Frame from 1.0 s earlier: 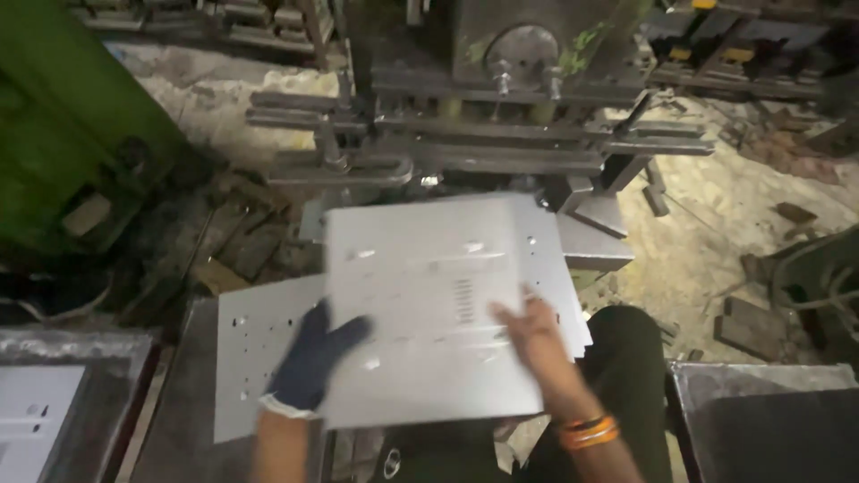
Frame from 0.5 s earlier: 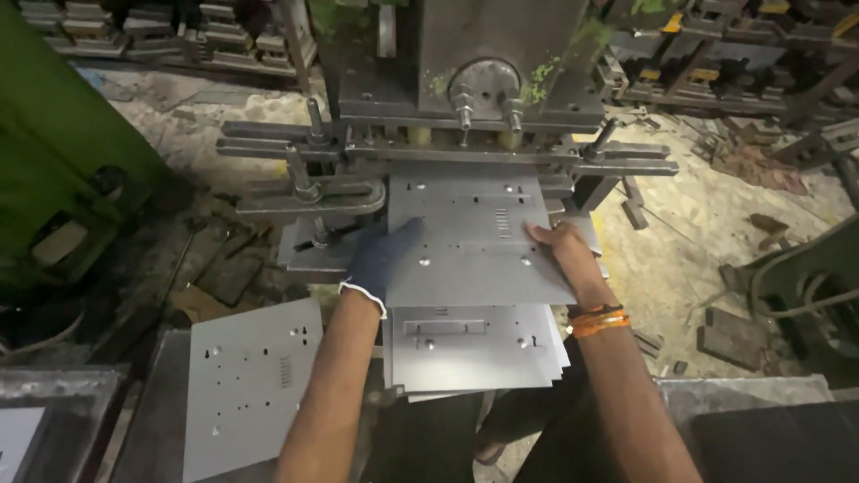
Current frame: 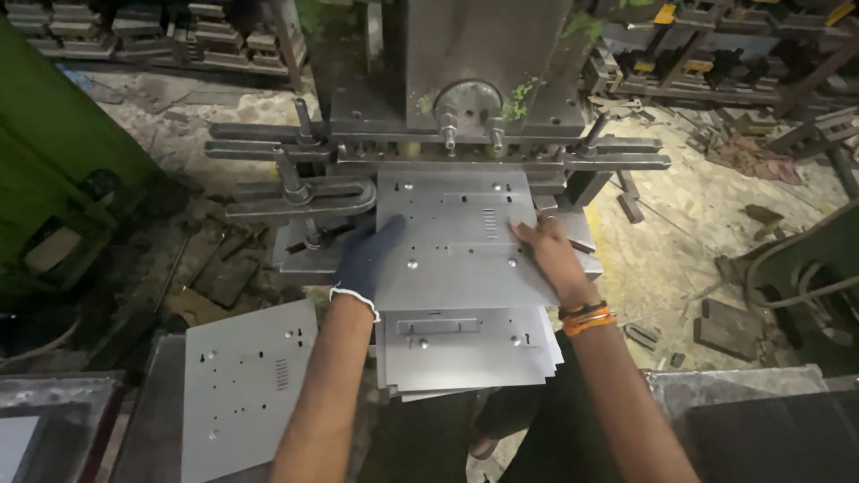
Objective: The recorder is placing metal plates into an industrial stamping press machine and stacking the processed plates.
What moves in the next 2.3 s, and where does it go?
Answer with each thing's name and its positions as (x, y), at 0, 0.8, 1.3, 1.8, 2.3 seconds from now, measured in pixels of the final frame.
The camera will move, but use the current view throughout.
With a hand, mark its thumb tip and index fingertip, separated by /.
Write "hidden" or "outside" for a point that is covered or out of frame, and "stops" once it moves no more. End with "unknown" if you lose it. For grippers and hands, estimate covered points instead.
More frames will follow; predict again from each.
perforated grey metal plate: (460, 240) (482, 294) (465, 230) (465, 235) (466, 240)
left hand: (398, 222)/(401, 217) (431, 306)/(445, 277) (404, 221)/(406, 212) (338, 259)/(349, 253) (293, 292)/(303, 281)
right hand: (512, 223)/(515, 229) (492, 273)/(512, 235) (530, 223)/(526, 219) (526, 223)/(519, 218) (528, 231)/(524, 228)

